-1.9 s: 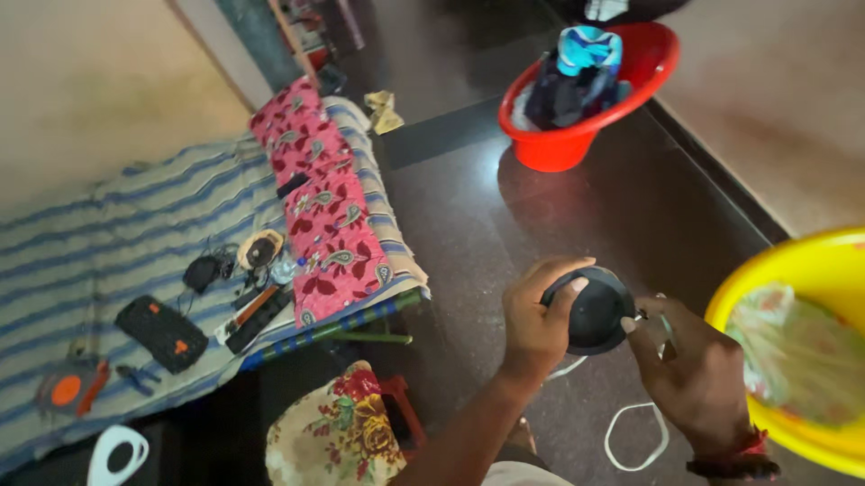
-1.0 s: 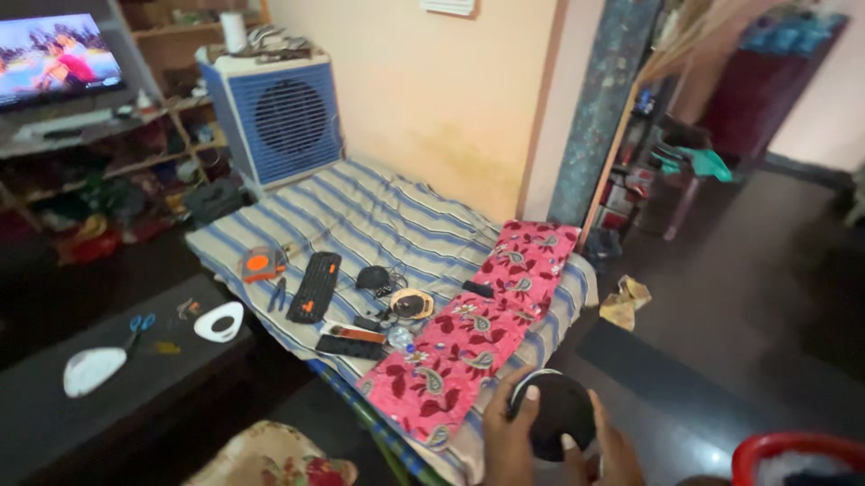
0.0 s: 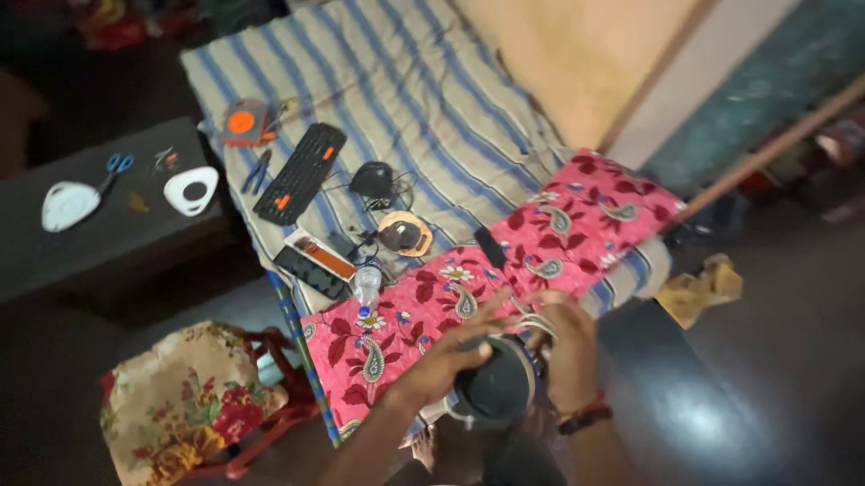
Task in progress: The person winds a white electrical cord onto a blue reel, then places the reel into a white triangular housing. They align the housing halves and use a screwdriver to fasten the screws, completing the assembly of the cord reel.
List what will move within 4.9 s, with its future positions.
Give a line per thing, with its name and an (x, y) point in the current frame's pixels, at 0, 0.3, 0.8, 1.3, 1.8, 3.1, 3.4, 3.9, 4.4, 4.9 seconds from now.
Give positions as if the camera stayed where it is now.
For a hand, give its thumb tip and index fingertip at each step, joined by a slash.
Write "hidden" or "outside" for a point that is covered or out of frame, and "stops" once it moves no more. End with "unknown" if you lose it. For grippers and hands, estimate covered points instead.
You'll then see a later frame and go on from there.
black and blue reel with white cord: (492, 381) (503, 315) (458, 278) (391, 312) (60, 473) outside outside outside outside outside
black remote control: (489, 247) (489, 247) (493, 241) (423, 249) (157, 312) outside outside (35, 159) (227, 116) (42, 33)
left hand: (493, 346)/(507, 326) (502, 293)/(497, 280) (445, 269)/(446, 263) (371, 308)/(371, 301) outside/(7, 440) outside outside outside outside outside
right hand: (547, 303)/(526, 303) (519, 254)/(517, 269) (490, 265)/(503, 230) (439, 239)/(424, 259) (156, 330)/(95, 296) outside outside (48, 185)/(54, 165) (227, 138)/(244, 121) outside

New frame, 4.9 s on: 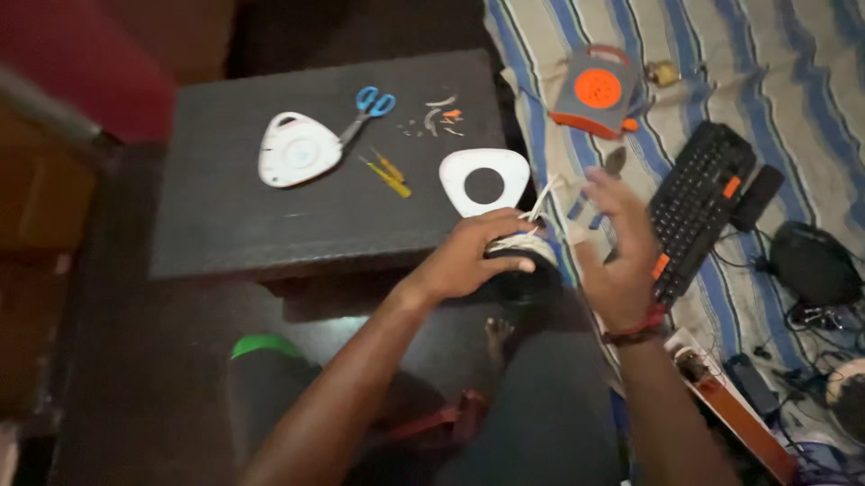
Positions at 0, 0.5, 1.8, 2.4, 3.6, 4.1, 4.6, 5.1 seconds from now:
black and blue reel with white cord: (520, 270) (341, 336) (333, 294) (351, 321) (339, 310) (322, 281) (346, 276) (331, 314)
left hand: (530, 269)/(536, 231) (344, 339)/(348, 307) (306, 280)/(339, 263) (352, 297)/(349, 273) (346, 306)/(328, 265) (301, 268)/(344, 259) (338, 277)/(373, 276) (338, 305)/(324, 273)
right hand: (577, 232)/(586, 190) (397, 304)/(394, 292) (330, 342)/(338, 294) (365, 303)/(351, 287) (356, 317)/(343, 274) (348, 343)/(323, 297) (337, 335)/(358, 269) (335, 326)/(328, 281)

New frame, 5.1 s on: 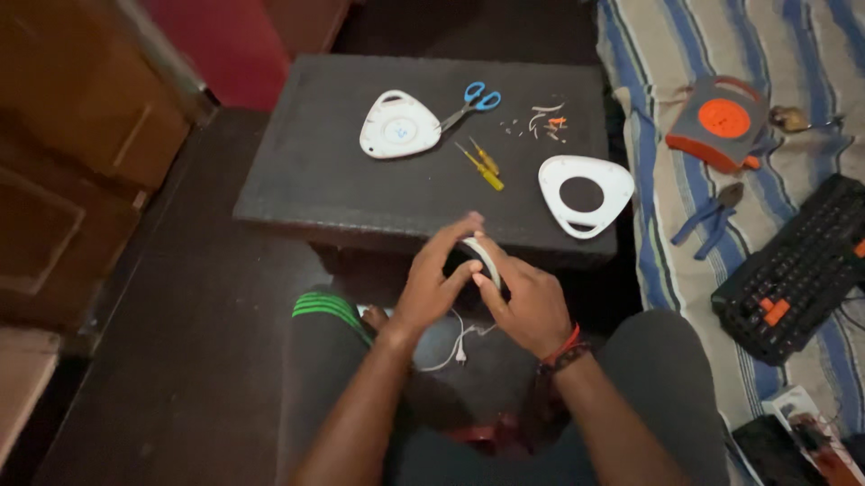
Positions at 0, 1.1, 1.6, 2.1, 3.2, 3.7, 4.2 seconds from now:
black and blue reel with white cord: (473, 267) (490, 262) (473, 238) (492, 256) (483, 257) (483, 250) (490, 273)
left hand: (478, 262)/(472, 228) (488, 263)/(456, 221) (438, 218)/(463, 212) (485, 265)/(496, 261) (484, 256)/(486, 224) (461, 243)/(489, 240) (499, 270)/(501, 230)
right hand: (478, 279)/(479, 235) (504, 263)/(511, 222) (505, 276)/(505, 237) (500, 265)/(504, 225) (496, 262)/(499, 231) (485, 285)/(505, 233) (502, 264)/(498, 236)

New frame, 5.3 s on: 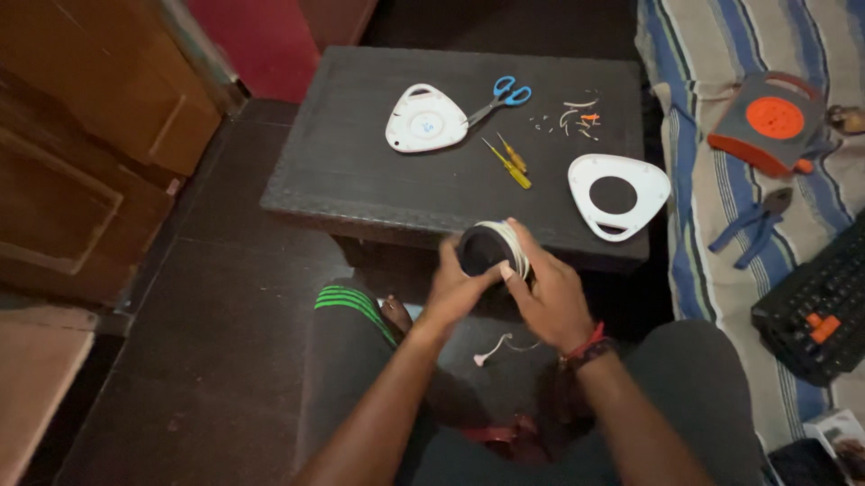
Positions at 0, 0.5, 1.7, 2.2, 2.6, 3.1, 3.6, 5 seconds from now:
black and blue reel with white cord: (492, 252) (457, 240) (485, 241) (495, 261) (490, 218) (547, 240) (541, 212) (552, 216)
white triangular housing half with round hole: (615, 194) (615, 194) (615, 194) (615, 194) (615, 194) (615, 194) (615, 194) (545, 190)
left hand: (497, 266)/(472, 234) (435, 229)/(446, 217) (466, 231)/(482, 222) (494, 242)/(491, 215) (456, 218)/(473, 206) (525, 212)/(536, 199) (507, 207)/(514, 199) (504, 236)/(508, 226)
right hand: (504, 268)/(514, 218) (494, 284)/(490, 244) (500, 284)/(515, 230) (519, 271)/(520, 221) (501, 265)/(534, 214) (582, 218)/(567, 197) (545, 245)/(587, 194) (573, 201)/(577, 186)

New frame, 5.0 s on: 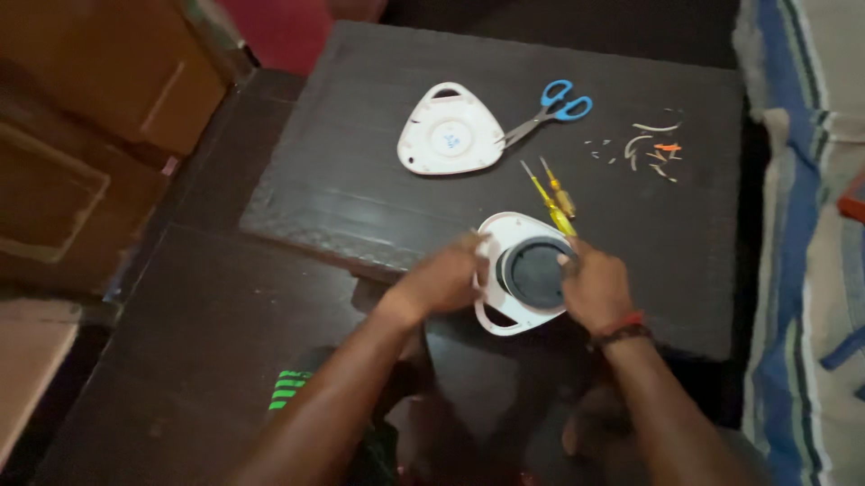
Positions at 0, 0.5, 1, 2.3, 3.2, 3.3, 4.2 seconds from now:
black and blue reel with white cord: (537, 273) (497, 286) (493, 281) (531, 283) hidden hidden hidden
white triangular housing half with round hole: (522, 274) (485, 291) (481, 289) (520, 295) (520, 295) (520, 295) (448, 263)
white triangular housing half with solid back: (449, 132) (449, 132) (449, 132) (451, 183) (468, 217) (448, 260) (428, 249)
left hand: (480, 294)/(484, 282) (446, 268)/(447, 261) (457, 259)/(446, 231) (467, 254)/(442, 230) (459, 250)/(458, 277) (452, 283)/(442, 322) (405, 263)/(408, 261)
right hand: (562, 258)/(567, 239) (517, 277)/(523, 260) (513, 264)/(521, 255) (505, 223)/(500, 208) (549, 181)/(549, 168) (506, 214)/(510, 193) (475, 246)/(478, 218)

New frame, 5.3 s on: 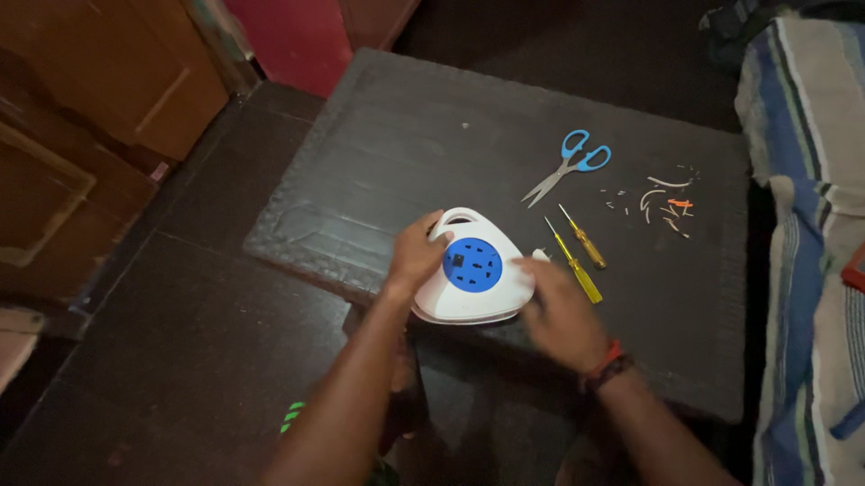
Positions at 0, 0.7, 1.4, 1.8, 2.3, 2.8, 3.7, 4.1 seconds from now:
black and blue reel with white cord: (472, 265) (478, 261) (499, 276) (502, 287) (496, 286) (484, 292) (484, 302) (491, 301)
white triangular housing half with round hole: (469, 269) (480, 264) (501, 279) (501, 290) (495, 289) (485, 295) (481, 303) (489, 302)
left hand: (453, 233)/(441, 210) (465, 279)/(447, 240) (486, 271)/(455, 245) (488, 280)/(474, 243) (480, 262)/(468, 244) (475, 278)/(460, 236) (473, 299)/(467, 254) (475, 285)/(473, 251)
right hand: (520, 312)/(514, 267) (545, 294)/(539, 263) (522, 306)/(543, 268) (530, 278)/(543, 255) (529, 285)/(546, 265) (516, 293)/(531, 273) (496, 305)/(528, 279) (497, 308)/(530, 280)

